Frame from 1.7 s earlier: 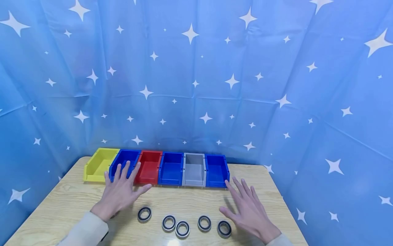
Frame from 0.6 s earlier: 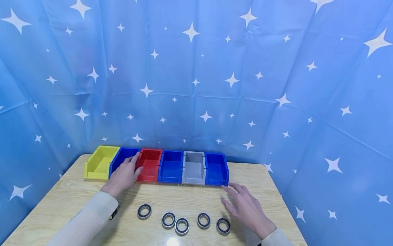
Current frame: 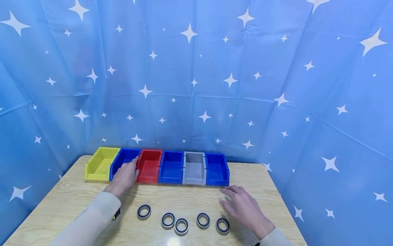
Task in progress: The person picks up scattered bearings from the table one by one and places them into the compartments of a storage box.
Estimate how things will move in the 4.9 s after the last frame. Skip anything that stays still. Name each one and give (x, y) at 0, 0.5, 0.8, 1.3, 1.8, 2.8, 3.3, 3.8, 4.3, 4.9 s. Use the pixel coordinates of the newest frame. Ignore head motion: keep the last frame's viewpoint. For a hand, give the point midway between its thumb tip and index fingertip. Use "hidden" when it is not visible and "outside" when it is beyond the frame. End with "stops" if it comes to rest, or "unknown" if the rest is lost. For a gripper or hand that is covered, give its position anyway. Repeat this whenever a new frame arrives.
row of linked colored storage bins: (160, 167) (164, 169) (168, 170) (173, 172) (177, 176) stops
black and silver ball bearing: (223, 226) (223, 226) (223, 226) (223, 226) (223, 226) (223, 226) (223, 226) (223, 226) (223, 226) (228, 218)
left hand: (142, 164) (147, 166) (150, 167) (155, 170) (159, 174) (162, 170) stops
right hand: (226, 197) (221, 199) (219, 204) (217, 211) (218, 221) (219, 226) (220, 230) (220, 230) (221, 229) (226, 221)

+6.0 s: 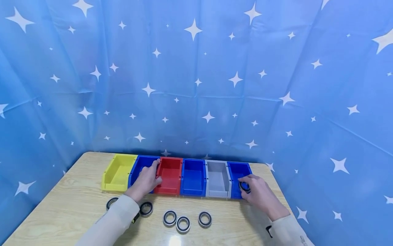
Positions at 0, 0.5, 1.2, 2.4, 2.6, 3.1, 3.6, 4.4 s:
black and silver ball bearing: (245, 185) (241, 179) (239, 179) stops
right hand: (246, 187) (242, 181) (240, 181) (244, 179) (243, 181) (226, 194) (213, 209) (207, 223)

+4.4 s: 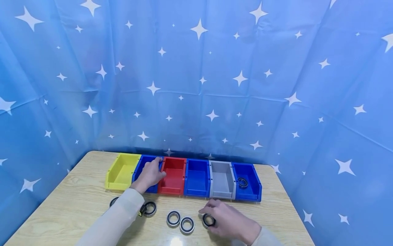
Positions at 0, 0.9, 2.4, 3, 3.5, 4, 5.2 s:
black and silver ball bearing: (209, 220) (209, 221) (219, 199) (222, 184) (220, 179) stops
right hand: (208, 223) (208, 227) (219, 202) (222, 186) (221, 182) stops

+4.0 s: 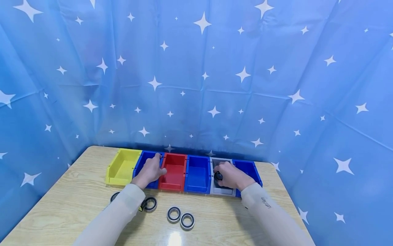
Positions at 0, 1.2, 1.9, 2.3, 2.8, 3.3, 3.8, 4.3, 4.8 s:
right hand: (220, 178) (220, 180) (221, 177) (223, 183) (216, 193) (204, 204) (193, 217) (188, 223) (187, 225)

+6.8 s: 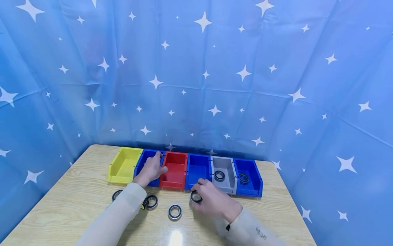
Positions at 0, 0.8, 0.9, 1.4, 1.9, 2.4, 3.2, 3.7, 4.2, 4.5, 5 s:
black and silver ball bearing: (196, 197) (197, 177) (197, 175) stops
right hand: (198, 199) (199, 179) (199, 177) (199, 176) (197, 175) (197, 175) (196, 174) (200, 171) (209, 169) (218, 168) (233, 165)

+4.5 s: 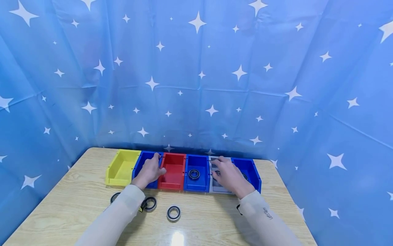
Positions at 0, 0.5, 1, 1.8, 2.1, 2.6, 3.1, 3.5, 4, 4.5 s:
left hand: (167, 163) (167, 163) (167, 163) (167, 165) (167, 169) (176, 188) (183, 214) (184, 219) stops
right hand: (216, 168) (231, 165) (236, 167) stops

